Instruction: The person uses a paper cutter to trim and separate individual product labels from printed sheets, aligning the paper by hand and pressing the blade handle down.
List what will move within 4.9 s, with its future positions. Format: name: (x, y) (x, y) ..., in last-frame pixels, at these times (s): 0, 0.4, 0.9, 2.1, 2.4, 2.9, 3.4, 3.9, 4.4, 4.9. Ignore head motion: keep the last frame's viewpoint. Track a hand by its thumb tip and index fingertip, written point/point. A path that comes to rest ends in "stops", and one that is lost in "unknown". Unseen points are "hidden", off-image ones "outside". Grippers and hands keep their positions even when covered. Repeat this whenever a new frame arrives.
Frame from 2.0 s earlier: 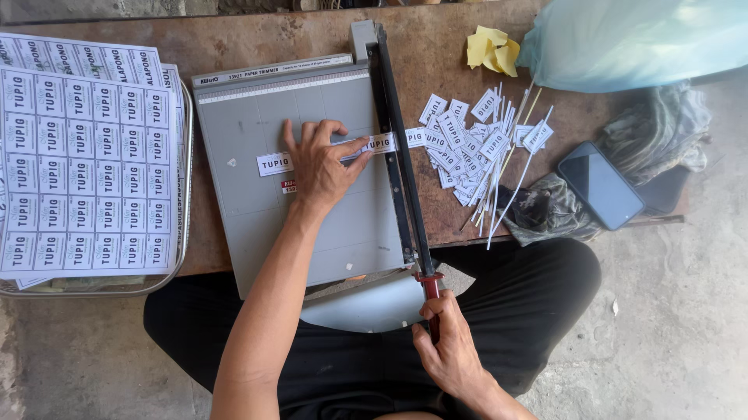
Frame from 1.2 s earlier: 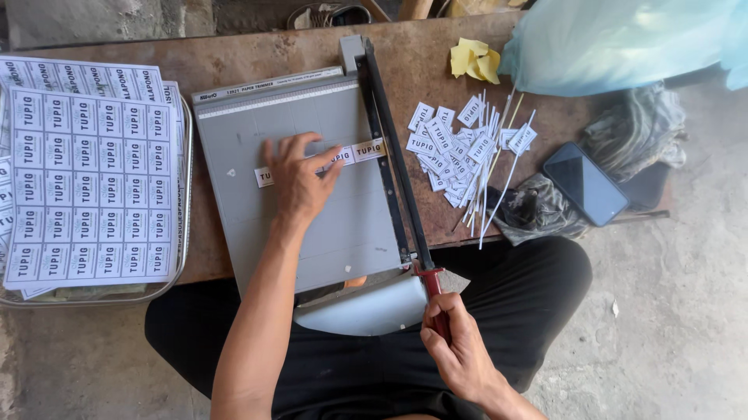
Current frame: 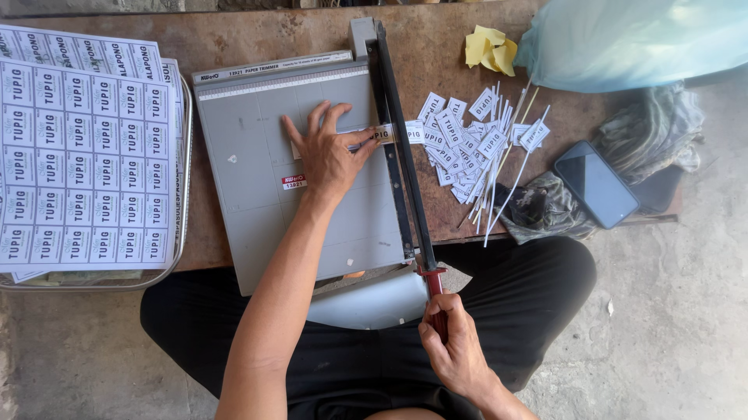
strip of TUPIG labels: (360, 139) (360, 140) (364, 133) (374, 129) (373, 128) (374, 127) (374, 124) (359, 127) (371, 114) (369, 115)
left hand: (375, 147)/(370, 137) (376, 146)/(371, 136) (358, 143)/(355, 127) (371, 137)/(368, 128) (369, 138)/(366, 130) (370, 139)/(367, 132) (370, 136)/(365, 127) (365, 137)/(362, 125) (373, 126)/(371, 118) (376, 124)/(372, 119)
right hand: (423, 325)/(432, 313) (427, 322)/(433, 310) (427, 317)/(434, 303) (407, 146)/(423, 114) (449, 157)/(462, 127) (414, 324)/(415, 285) (405, 319)/(410, 294) (420, 317)/(418, 291) (420, 309)/(419, 280) (418, 313)/(418, 283)

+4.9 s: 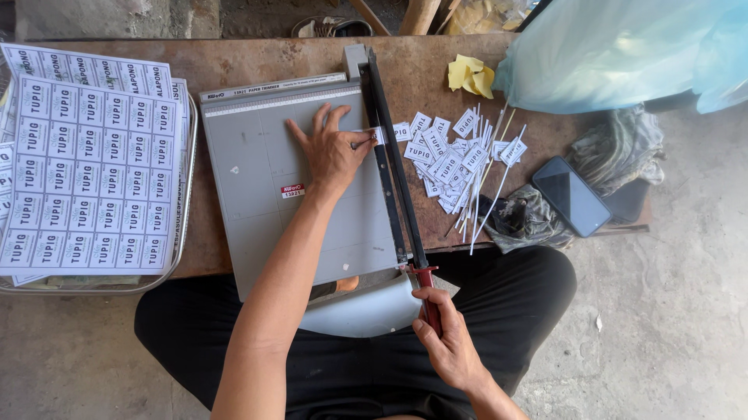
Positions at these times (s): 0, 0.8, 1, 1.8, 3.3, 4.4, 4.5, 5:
paper cutter blade arm with red handle: (403, 198) (404, 198) (414, 210) stops
sheet of TUPIG labels: (92, 177) (92, 177) (92, 177) (92, 177) (101, 178) (96, 185) (99, 181) (274, 218)
left hand: (374, 146)/(370, 142) (373, 147)/(370, 139) (373, 158)/(369, 159) (262, 237)/(258, 220) (78, 213)/(29, 198) (45, 236)/(30, 230) (22, 232)/(24, 226) (177, 184)/(179, 166)
right hand: (416, 322)/(416, 293) (420, 319)/(419, 293) (483, 286)/(463, 258) (386, 175)/(399, 147) (454, 243)/(461, 209) (436, 279)/(440, 257) (438, 282)/(440, 262) (471, 335)/(469, 278)

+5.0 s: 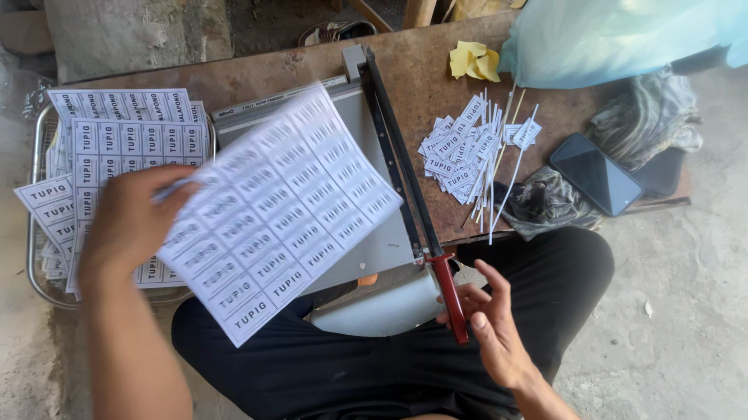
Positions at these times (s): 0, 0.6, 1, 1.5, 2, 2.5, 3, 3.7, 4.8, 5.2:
sheet of TUPIG labels: (278, 212) (329, 179) (312, 171) (312, 163) (310, 162) (309, 162) (308, 161) (306, 159) (302, 162) (294, 208)
left hand: (193, 190)/(195, 173) (402, 175)/(362, 114) (378, 216)/(368, 126) (382, 206)/(368, 118) stops
right hand: (480, 316)/(480, 261) (437, 311)/(435, 275) (435, 314)/(432, 276) (438, 324)/(433, 286) (439, 327)/(435, 289) (439, 328)/(435, 288) (439, 329)/(434, 289) (440, 326)/(436, 286) (467, 316)/(451, 276) (402, 170)/(415, 138)

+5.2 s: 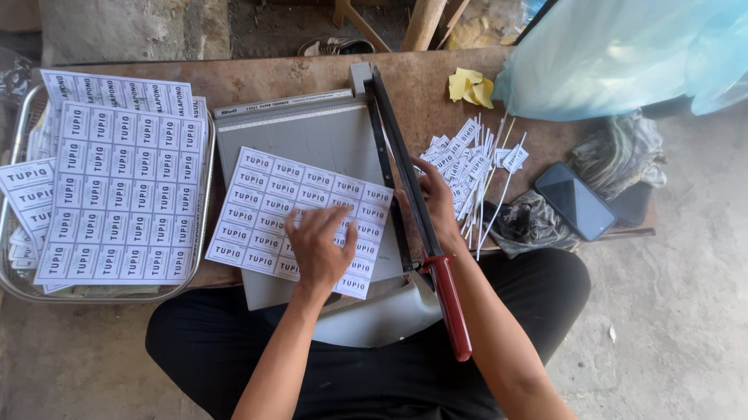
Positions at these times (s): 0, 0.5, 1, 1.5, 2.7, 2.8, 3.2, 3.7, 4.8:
sheet of TUPIG labels: (300, 222) (327, 212) (335, 187) (336, 184) (339, 185) (339, 185) (340, 184) (331, 191) (317, 206)
left hand: (358, 226)/(351, 215) (376, 214)/(345, 154) (373, 209)/(366, 125) (372, 208)/(366, 124) (388, 265)/(397, 243) (387, 267)/(396, 245) (388, 265)/(397, 245) (379, 272)/(382, 262) (384, 220)/(365, 154)
right hand: (401, 192)/(415, 162) (481, 168)/(478, 154) (469, 340)/(461, 276) (434, 331)/(429, 295) (439, 340)/(434, 307) (438, 340)/(434, 306) (443, 344)/(436, 312) (459, 347)/(441, 316) (492, 258)/(511, 220)

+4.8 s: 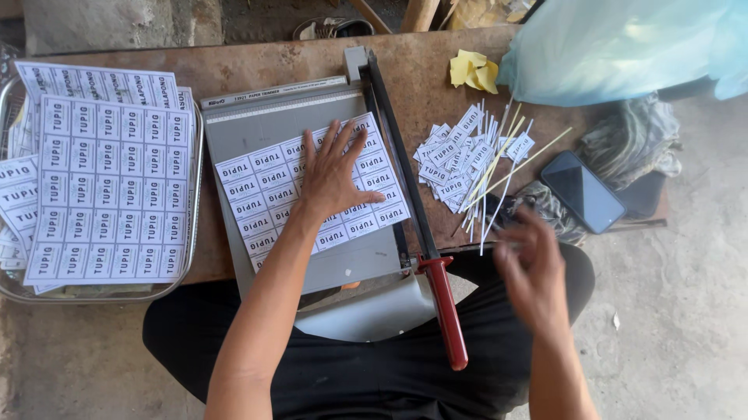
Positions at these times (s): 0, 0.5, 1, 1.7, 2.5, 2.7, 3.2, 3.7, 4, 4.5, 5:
paper cutter blade arm with red handle: (416, 211) (413, 212) (412, 214) (411, 205) (405, 198) (412, 200) (414, 212) (414, 212) (420, 211) (413, 216) (414, 203)
sheet of TUPIG labels: (312, 190) (308, 175) (307, 173) (307, 170) (308, 174) (309, 169) (306, 210) (334, 192) (341, 184) (335, 187) (336, 177)
left hand: (383, 206)/(364, 135) (375, 210)/(368, 118) (374, 207)/(367, 118) (382, 212)/(381, 181) (385, 234)/(391, 219) (382, 231)/(390, 216) (341, 220)/(322, 195) (381, 207)/(357, 132) (384, 207)/(369, 129) (379, 212)/(367, 134) (391, 279)/(400, 248)
right hand: (496, 250)/(518, 210) (427, 348)/(432, 319) (425, 344)/(431, 321) (426, 341)/(433, 315) (418, 331)/(423, 309) (431, 344)/(435, 316) (393, 181)/(404, 151) (527, 204)/(537, 171) (468, 380)/(457, 303) (425, 351)/(433, 326) (427, 345)/(436, 319)

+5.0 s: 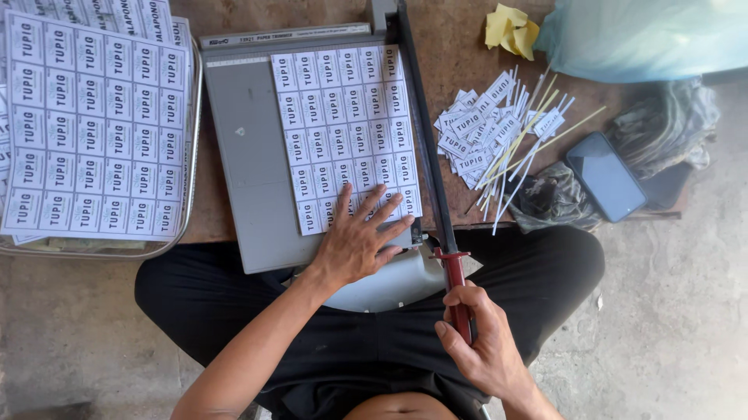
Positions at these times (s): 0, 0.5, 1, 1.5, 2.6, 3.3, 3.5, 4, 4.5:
paper cutter blade arm with red handle: (434, 175) (432, 175) (432, 176) (433, 175) (433, 175) (419, 165) (420, 166) (445, 186) (445, 186)
sheet of TUPIG labels: (346, 139) (346, 140) (345, 140) (344, 138) (345, 138) (344, 143) (341, 138) (315, 169) (341, 159)
left hand: (398, 252)/(410, 220) (399, 253)/(408, 221) (399, 253)/(406, 223) (399, 253)/(404, 223) (400, 252)/(400, 221) (400, 252)/(399, 221) (398, 252)/(396, 221) (349, 219)/(335, 205) (383, 187)/(338, 122)
right hand: (437, 325)/(450, 300) (439, 323)/(449, 299) (438, 324)/(449, 301) (438, 325)/(449, 302) (438, 325)/(448, 300) (423, 298)/(427, 284) (426, 307)/(428, 292) (422, 162)/(452, 117) (513, 185)/(520, 152)

